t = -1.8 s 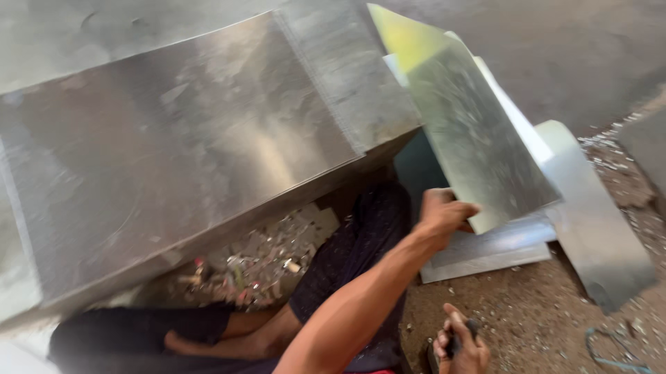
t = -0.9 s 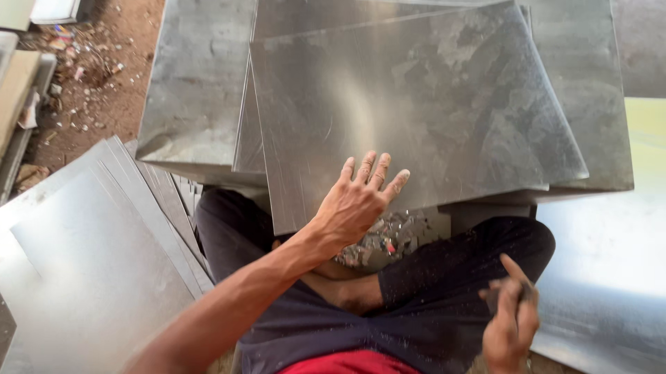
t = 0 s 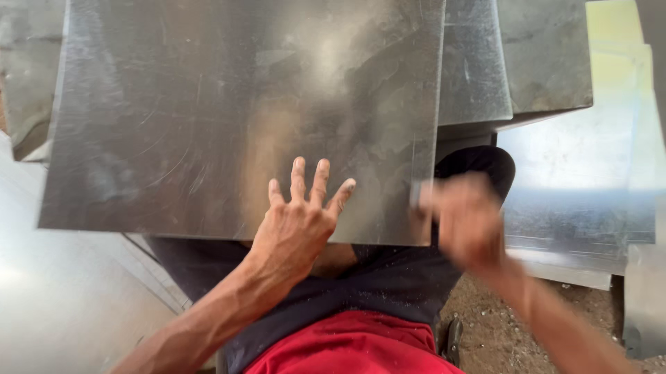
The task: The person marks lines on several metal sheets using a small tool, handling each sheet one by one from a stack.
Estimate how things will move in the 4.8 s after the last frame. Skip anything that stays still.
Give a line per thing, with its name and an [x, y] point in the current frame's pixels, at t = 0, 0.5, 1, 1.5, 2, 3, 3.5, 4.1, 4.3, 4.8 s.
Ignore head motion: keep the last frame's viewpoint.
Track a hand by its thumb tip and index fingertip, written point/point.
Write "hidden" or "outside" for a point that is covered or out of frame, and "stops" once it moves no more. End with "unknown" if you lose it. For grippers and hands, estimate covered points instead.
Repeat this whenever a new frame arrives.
rectangular metal sheet: [250, 93] [249, 114] [250, 120] [246, 125] [256, 126] [221, 107] [219, 110] [276, 99] [272, 114] [277, 109]
small dark marking tool: [419, 194] [451, 218] [452, 226] [473, 232] [484, 227] [451, 239] [387, 253] [404, 167] [377, 142] [428, 223]
left hand: [303, 232]/[350, 183] [331, 226]/[368, 176] [328, 229]/[372, 179] [325, 232]/[370, 184] [329, 229]/[374, 182] [268, 207]/[326, 176] [289, 216]/[327, 174] [285, 233]/[305, 169] [265, 242]/[306, 194] [309, 226]/[339, 180]
right hand: [427, 202]/[422, 203] [436, 213]/[436, 207] [451, 232]/[452, 226] [475, 231]/[478, 224] [472, 218]/[471, 217] [449, 230]/[452, 219] [389, 249]/[384, 240] [411, 172]/[410, 158] [393, 144]/[389, 139] [424, 241]/[426, 237]

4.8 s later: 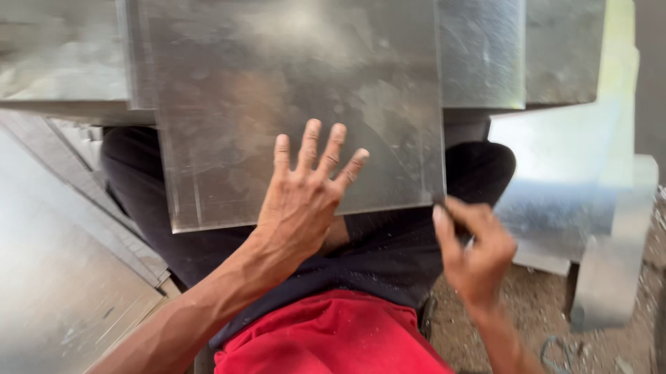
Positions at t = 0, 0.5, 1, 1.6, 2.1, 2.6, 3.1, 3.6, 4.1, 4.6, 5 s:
rectangular metal sheet: [297, 68] [300, 70] [309, 73] [261, 53] [273, 67] [233, 38] [213, 70] [243, 76] [234, 77] [211, 69] [186, 66]
small dark marking tool: [444, 208] [476, 192] [428, 223] [395, 109] [449, 222] [455, 109] [440, 141] [424, 176] [477, 212] [412, 205] [397, 113]
left hand: [322, 199]/[361, 153] [321, 203]/[362, 153] [326, 208]/[365, 153] [283, 187]/[330, 142] [206, 205]/[275, 195] [303, 169]/[350, 114] [288, 195]/[336, 148] [313, 189]/[355, 140] [313, 189]/[355, 147] [277, 187]/[329, 150] [277, 186]/[322, 142]
right hand: [438, 226]/[441, 222] [459, 187]/[462, 185] [411, 211]/[419, 198] [410, 116]/[408, 110] [447, 227]/[444, 220] [459, 121]/[462, 105] [400, 233]/[392, 230] [407, 178]/[410, 168] [483, 213]/[473, 201] [420, 208]/[428, 200] [410, 121]/[409, 114]

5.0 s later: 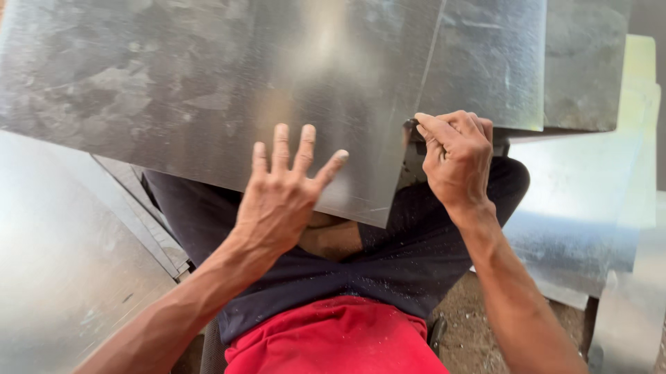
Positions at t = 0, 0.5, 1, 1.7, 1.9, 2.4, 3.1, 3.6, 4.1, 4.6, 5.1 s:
rectangular metal sheet: [219, 68] [225, 91] [303, 74] [325, 76] [320, 81] [317, 80] [296, 56] [290, 46] [359, 94] [640, 161] [591, 175]
small dark marking tool: [413, 126] [459, 223] [408, 114] [467, 197] [380, 214] [476, 219] [434, 137] [458, 213] [477, 277] [562, 317] [539, 321]
left hand: [293, 187]/[340, 148] [247, 221]/[311, 202] [274, 197]/[325, 165] [356, 199]/[398, 154] [360, 207]/[398, 157] [352, 204]/[393, 161] [275, 182]/[332, 152] [271, 190]/[324, 150] [250, 188]/[242, 196] [629, 252]/[622, 244] [500, 136]/[510, 125]
right hand: [425, 134]/[424, 127] [454, 229]/[448, 223] [424, 127]/[426, 121] [459, 200]/[460, 193] [395, 211]/[403, 199] [480, 229]/[478, 217] [442, 154]/[444, 145] [401, 259]/[393, 251] [449, 266]/[455, 279] [576, 304]/[563, 293] [561, 315]/[545, 295]

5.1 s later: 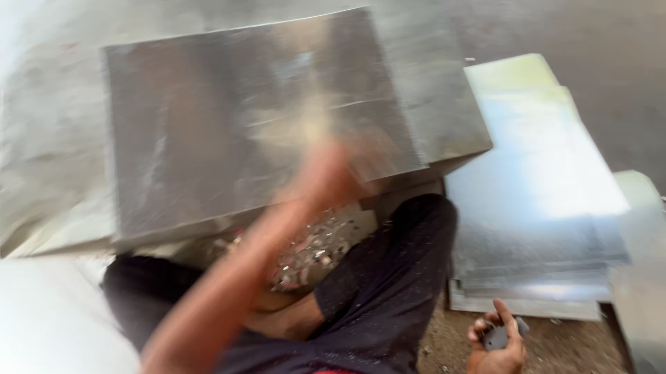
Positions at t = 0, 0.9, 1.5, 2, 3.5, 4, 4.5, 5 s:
rectangular metal sheet: [255, 119] [201, 163] [186, 164] [213, 167] [151, 170] [166, 182] [161, 178] [159, 178]
small dark marking tool: [502, 335] [422, 213] [388, 235] [359, 255] [321, 182] [380, 244] [260, 176] [310, 221]
left hand: [360, 179]/[365, 168] [211, 274]/[223, 211] [257, 255]/[291, 210] [278, 252]/[310, 204] [240, 251]/[268, 211] [144, 291]/[196, 264] [176, 289]/[206, 239] [203, 272]/[216, 218]
right hand: [516, 321]/[498, 305] [411, 209]/[415, 204] [337, 279]/[331, 277] [332, 247]/[338, 239] [330, 194]/[329, 188] [375, 231]/[369, 224] [273, 179]/[268, 175] [311, 236]/[312, 231]

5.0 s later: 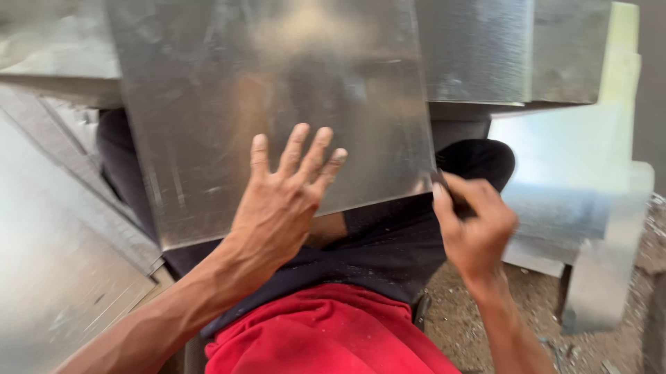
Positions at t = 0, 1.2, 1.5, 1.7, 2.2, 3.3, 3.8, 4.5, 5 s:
rectangular metal sheet: [276, 62] [292, 83] [304, 78] [265, 72] [239, 72] [231, 85] [234, 77] [256, 74] [246, 87]
small dark marking tool: [442, 185] [464, 212] [449, 215] [434, 218] [381, 141] [415, 113] [451, 200] [524, 214] [354, 224]
left hand: [301, 204]/[341, 146] [308, 214]/[354, 159] [315, 217]/[357, 161] [252, 201]/[309, 162] [280, 200]/[317, 151] [277, 218]/[331, 173] [311, 194]/[357, 145] [325, 193]/[371, 150] [319, 206]/[369, 154]
right hand: [439, 203]/[440, 198] [478, 223]/[463, 207] [383, 218]/[389, 205] [433, 215]/[438, 207] [400, 146]/[385, 142] [434, 114]/[428, 106] [439, 220]/[443, 217] [518, 203]/[511, 195] [383, 228]/[385, 225]

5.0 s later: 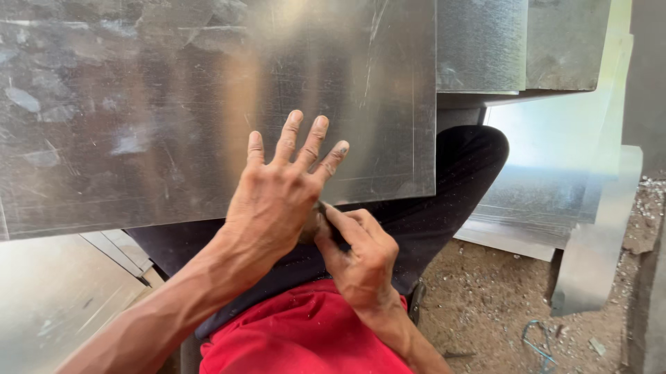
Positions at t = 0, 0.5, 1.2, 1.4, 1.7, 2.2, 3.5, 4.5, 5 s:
rectangular metal sheet: [208, 83] [164, 65] [216, 86] [241, 79] [229, 73] [275, 68] [272, 65] [216, 20] [332, 71]
small dark marking tool: [329, 218] [399, 117] [456, 192] [392, 136] [407, 156] [432, 189] [414, 218] [442, 241] [453, 251]
left hand: [295, 201]/[342, 145] [267, 184]/[315, 138] [161, 227]/[228, 194] [222, 206]/[278, 170] [227, 217]/[277, 165] [319, 202]/[360, 143] [300, 196]/[338, 140] [221, 177]/[264, 132] [193, 192]/[192, 196]
right hand: [358, 220]/[362, 217] [411, 131]/[411, 124] [460, 185]/[448, 173] [398, 144]/[399, 136] [374, 169]/[366, 164] [432, 193]/[435, 184] [384, 207]/[391, 212] [349, 229]/[342, 224] [420, 244]/[430, 260]

